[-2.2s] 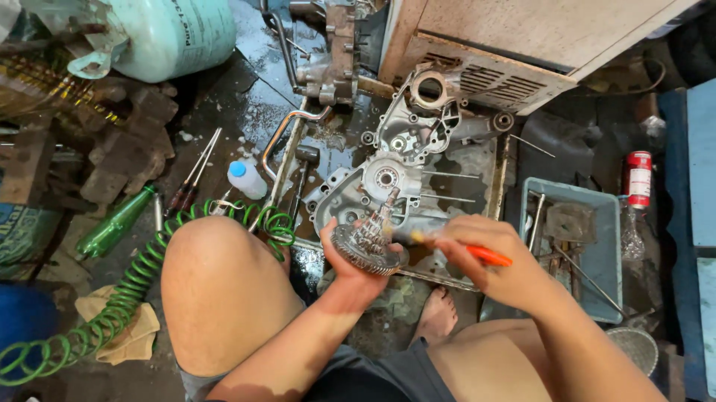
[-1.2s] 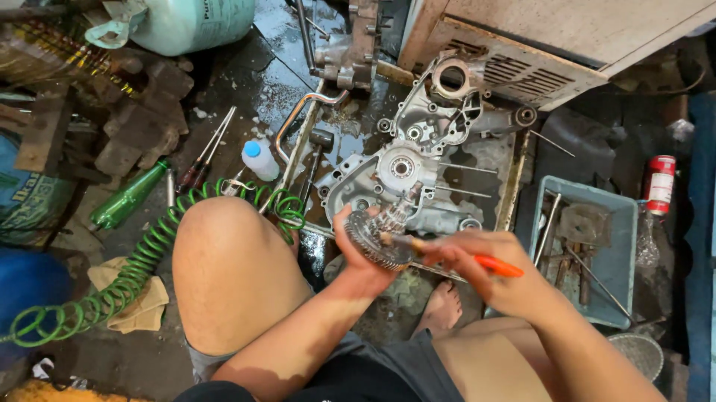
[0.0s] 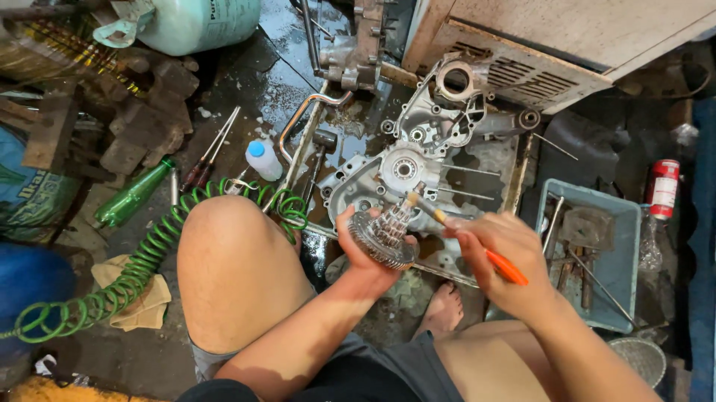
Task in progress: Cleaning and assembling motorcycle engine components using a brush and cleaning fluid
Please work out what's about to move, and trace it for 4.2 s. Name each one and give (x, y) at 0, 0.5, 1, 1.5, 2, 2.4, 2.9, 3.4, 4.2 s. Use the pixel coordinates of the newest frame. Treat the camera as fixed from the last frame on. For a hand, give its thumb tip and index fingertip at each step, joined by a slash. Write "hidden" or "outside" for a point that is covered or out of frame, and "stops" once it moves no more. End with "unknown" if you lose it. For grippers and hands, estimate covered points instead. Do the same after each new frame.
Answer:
left hand: (345, 205)/(369, 214) (342, 204)/(369, 215) (344, 204)/(370, 215) (344, 203)/(371, 213) (343, 203)/(368, 212) (341, 202)/(369, 212) (350, 205)/(372, 214) (371, 208)/(385, 219) (350, 208)/(374, 219)
right hand: (459, 236)/(451, 239) (454, 240)/(455, 262) (451, 248)/(437, 255) (466, 236)/(450, 247) (464, 229)/(445, 226) (457, 241)/(450, 250) (467, 233)/(444, 241) (460, 230)/(456, 241) (450, 247)/(448, 260)

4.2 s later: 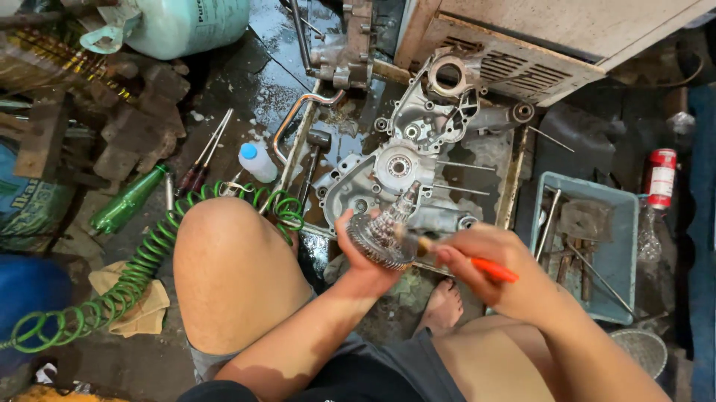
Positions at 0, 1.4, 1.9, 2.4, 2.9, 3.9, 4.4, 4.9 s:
left hand: (345, 211)/(369, 221) (338, 206)/(370, 210) (338, 210)/(369, 212) (338, 208)/(366, 213) (337, 205)/(365, 213) (343, 207)/(367, 220) (345, 209)/(371, 216) (382, 212)/(396, 228)
right hand: (442, 248)/(440, 261) (472, 204)/(447, 221) (471, 205)/(446, 220) (466, 214)/(440, 228) (460, 226)/(442, 242) (455, 239)/(434, 258) (445, 245)/(442, 272) (428, 223)/(438, 265)

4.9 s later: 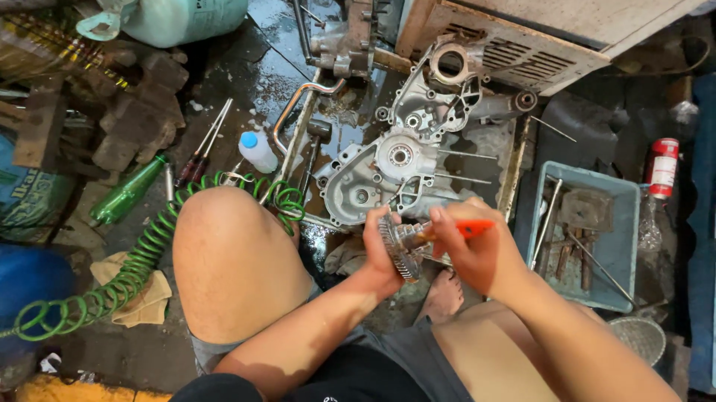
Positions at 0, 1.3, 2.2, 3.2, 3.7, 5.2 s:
left hand: (383, 202)/(397, 218) (374, 200)/(410, 198) (218, 203)/(276, 155) outside outside outside/(59, 150)
right hand: (430, 212)/(440, 255) (465, 182)/(443, 198) (317, 156)/(293, 149) (223, 206)/(243, 200) (215, 204)/(220, 180) (245, 138)/(272, 148)

